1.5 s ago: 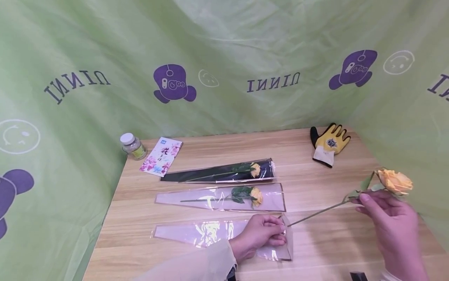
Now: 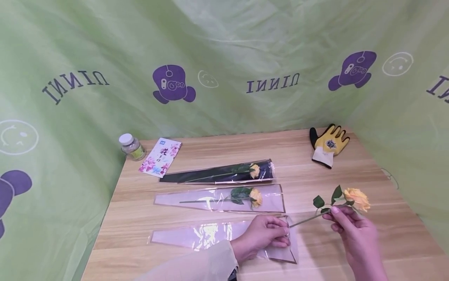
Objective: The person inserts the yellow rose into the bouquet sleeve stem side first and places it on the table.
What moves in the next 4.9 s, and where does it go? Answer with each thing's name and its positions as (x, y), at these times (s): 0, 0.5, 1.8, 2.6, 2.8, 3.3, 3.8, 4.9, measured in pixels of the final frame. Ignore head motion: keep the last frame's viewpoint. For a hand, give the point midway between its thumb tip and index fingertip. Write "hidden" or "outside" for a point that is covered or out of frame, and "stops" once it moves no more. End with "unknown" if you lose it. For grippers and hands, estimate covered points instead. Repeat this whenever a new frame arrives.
yellow rose with green stem: (328, 211) (315, 210) (309, 220) (305, 222) (302, 223) (298, 224) (306, 222) (300, 224)
left hand: (290, 232) (291, 232) (293, 228) (294, 224) (295, 224) (295, 223) (292, 221) (293, 219)
right hand: (334, 211) (328, 209) (318, 222) (312, 222) (308, 222) (303, 224) (316, 218) (309, 224)

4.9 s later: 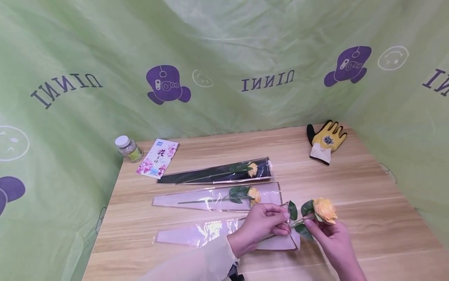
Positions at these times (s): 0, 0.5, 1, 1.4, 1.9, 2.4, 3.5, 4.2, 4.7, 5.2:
yellow rose with green stem: (299, 222) (292, 224) (292, 227) (291, 227) (288, 226) hidden (291, 227) (273, 225) (237, 227) (234, 226)
clear pale pink bouquet sleeve: (227, 232) (225, 230) (226, 228) (226, 228) (226, 225) (227, 225) (228, 225) (227, 225) (220, 228) (221, 224)
left hand: (291, 217) (288, 217) (289, 220) (288, 220) (288, 221) (288, 220) (288, 217) (290, 221) (286, 222) (287, 226)
right hand: (308, 221) (313, 221) (317, 223) (316, 227) (312, 227) unknown

